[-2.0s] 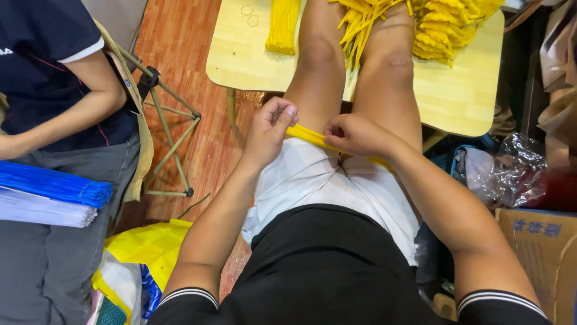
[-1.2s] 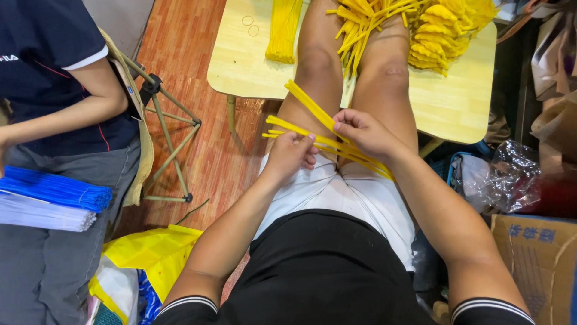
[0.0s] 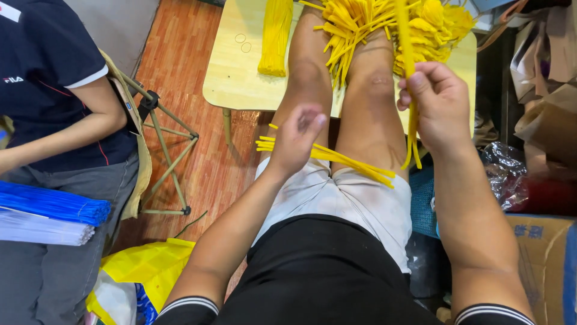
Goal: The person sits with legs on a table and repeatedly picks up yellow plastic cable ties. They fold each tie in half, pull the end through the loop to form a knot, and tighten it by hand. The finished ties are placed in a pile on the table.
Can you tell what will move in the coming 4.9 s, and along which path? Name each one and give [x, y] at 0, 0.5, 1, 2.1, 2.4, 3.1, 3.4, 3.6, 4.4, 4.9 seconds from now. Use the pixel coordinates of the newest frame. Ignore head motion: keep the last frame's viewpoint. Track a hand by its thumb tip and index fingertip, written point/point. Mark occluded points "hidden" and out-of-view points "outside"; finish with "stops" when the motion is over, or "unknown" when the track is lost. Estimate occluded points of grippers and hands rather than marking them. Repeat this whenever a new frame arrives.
bunch of yellow pipe-cleaner ties: [411, 81] [343, 126] [362, 123] [349, 120] [348, 117] [331, 150] [335, 158] [339, 143] [327, 136] [327, 137]
left hand: [321, 118]/[321, 110] [296, 42]/[305, 49] [357, 87]/[375, 87] [349, 83]/[360, 94] [350, 87]/[361, 96] [315, 74]/[323, 97] [325, 82]/[336, 105] [319, 80]/[337, 105] [302, 77]/[318, 104] [302, 77]/[319, 106]
right hand: [411, 73]/[414, 72] [379, 159]/[351, 154] [365, 123]/[354, 128] [359, 140]/[346, 146] [343, 157]/[339, 148] [350, 153]/[342, 157] [342, 160]/[330, 161] [338, 152]/[334, 151] [327, 146]/[334, 130] [327, 146]/[337, 130]

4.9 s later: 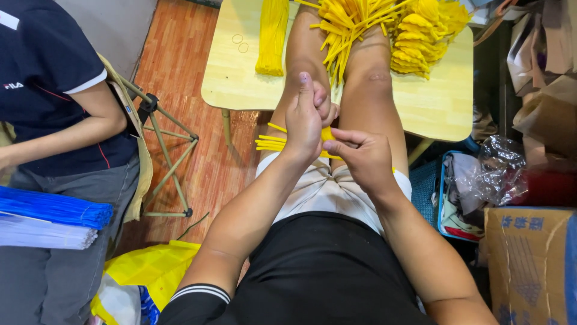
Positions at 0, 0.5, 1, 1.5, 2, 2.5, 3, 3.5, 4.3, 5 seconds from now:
bunch of yellow pipe-cleaner ties: [325, 134] [309, 166] [294, 181] [234, 132] [270, 129] [290, 136] [290, 134] [304, 136] hidden hidden
single yellow pipe-cleaner tie: hidden [328, 147] [328, 147] [325, 140] [330, 155] [339, 156] [330, 153] [382, 158] [374, 118] [391, 122]
left hand: [298, 75]/[316, 103] [297, 120]/[304, 144] [282, 187]/[286, 187] [231, 132]/[248, 132] [267, 132]/[284, 126] [281, 132]/[302, 127] [287, 137]/[294, 146] [301, 138]/[303, 149] [330, 149]/[342, 150] [358, 149]/[362, 169]
right hand: [326, 142]/[335, 127] [315, 174]/[315, 169] [303, 179]/[303, 171] [290, 122]/[298, 125] [297, 138]/[296, 138] [307, 136]/[306, 134] [311, 154]/[322, 134] [447, 142]/[433, 134] [408, 90]/[396, 89] [437, 79]/[424, 84]

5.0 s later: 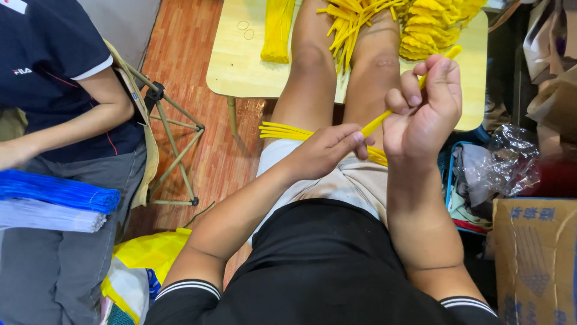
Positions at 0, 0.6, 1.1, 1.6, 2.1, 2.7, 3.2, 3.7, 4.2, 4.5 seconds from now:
single yellow pipe-cleaner tie: [397, 107] [377, 105] [380, 110] [384, 133] [372, 123] [370, 159] [352, 126] hidden hidden hidden
left hand: [363, 134]/[367, 154] [336, 136]/[333, 140] [330, 125]/[322, 127] [332, 139]/[328, 135] [337, 152]/[333, 154] [341, 154]/[336, 155] [337, 153]/[333, 168] [277, 93]/[279, 84] [274, 130]/[278, 120] [277, 127]/[278, 114]
right hand: [445, 60]/[432, 66] [414, 83]/[489, 67] [346, 125]/[357, 127] [346, 133]/[345, 134] [385, 127]/[390, 125] [363, 138]/[360, 140] [338, 151]/[348, 153] unknown

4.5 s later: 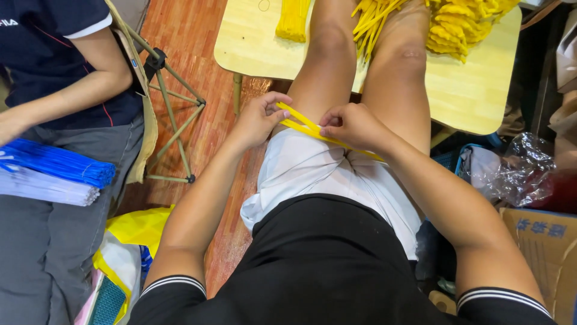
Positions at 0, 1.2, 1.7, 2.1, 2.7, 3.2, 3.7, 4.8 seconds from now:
bunch of yellow pipe-cleaner ties: [330, 135] [424, 76] [398, 92] [355, 128] [349, 129] [372, 96] [362, 102] [357, 133]
left hand: [288, 112]/[291, 98] [352, 157]/[360, 141] [366, 67]/[385, 48] [330, 37]/[345, 42] [338, 43]/[345, 50] [366, 69]/[387, 71] [358, 66]/[372, 74] [366, 80]/[364, 95]
right hand: [321, 134]/[321, 127] [441, 46]/[449, 46] [396, 92]/[406, 84] [367, 144]/[351, 133] [346, 158]/[336, 160] [363, 119]/[353, 128] [369, 125]/[353, 120] [373, 133]/[351, 135]

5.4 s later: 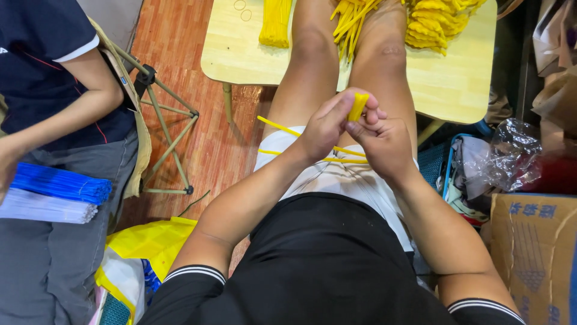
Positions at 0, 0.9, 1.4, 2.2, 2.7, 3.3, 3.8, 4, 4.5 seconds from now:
bunch of yellow pipe-cleaner ties: [357, 107] [344, 104] [334, 124] [290, 90] [319, 92] [334, 98] [342, 102] [346, 104] [352, 107]
single yellow pipe-cleaner tie: [332, 160] [332, 160] [332, 160] [352, 137] [364, 139] [373, 136] [376, 134] [377, 125] [381, 124]
left hand: [353, 95]/[376, 100] [352, 92]/[366, 106] [326, 123]/[322, 123] [287, 88]/[305, 88] [314, 92]/[334, 91] [327, 99]/[346, 95] [336, 103]/[356, 96] [342, 105]/[359, 95] [345, 109]/[359, 98]
right hand: [349, 123]/[346, 121] [336, 129]/[337, 129] [329, 131]/[331, 123] [336, 123]/[336, 119] [348, 116]/[350, 116] [355, 111]/[354, 107] [363, 104]/[360, 104] [362, 105]/[354, 107] [364, 108]/[363, 108]

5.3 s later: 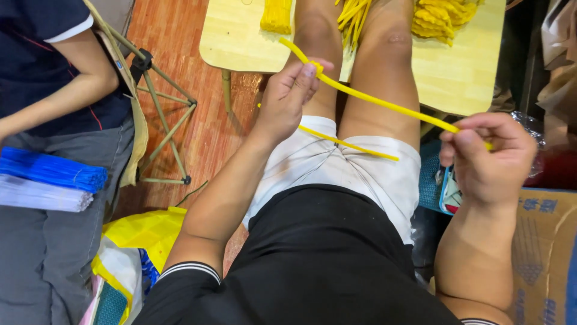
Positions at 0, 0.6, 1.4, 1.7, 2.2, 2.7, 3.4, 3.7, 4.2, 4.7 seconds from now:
bunch of yellow pipe-cleaner ties: [315, 71] hidden hidden hidden hidden hidden hidden hidden hidden [389, 13]
single yellow pipe-cleaner tie: [386, 105] [362, 133] [405, 94] [386, 89] [401, 79] [416, 119] [387, 96] [382, 157] [367, 100] [418, 25]
left hand: [312, 68]/[331, 68] [364, 116]/[365, 120] [370, 116]/[370, 126] [352, 107]/[344, 113] [358, 91]/[352, 85] [355, 110]/[349, 109] [348, 117]/[347, 121] [358, 127]/[352, 143] [347, 125]/[343, 127] [306, 27]/[314, 31]
right hand: [460, 130]/[463, 125] [356, 99]/[352, 86] [486, 36]/[477, 34] [418, 77]/[443, 59] [366, 89]/[361, 111] [362, 106]/[361, 115] [362, 120]/[360, 121] [367, 123]/[364, 133] [355, 123]/[356, 126] [419, 23]/[415, 37]

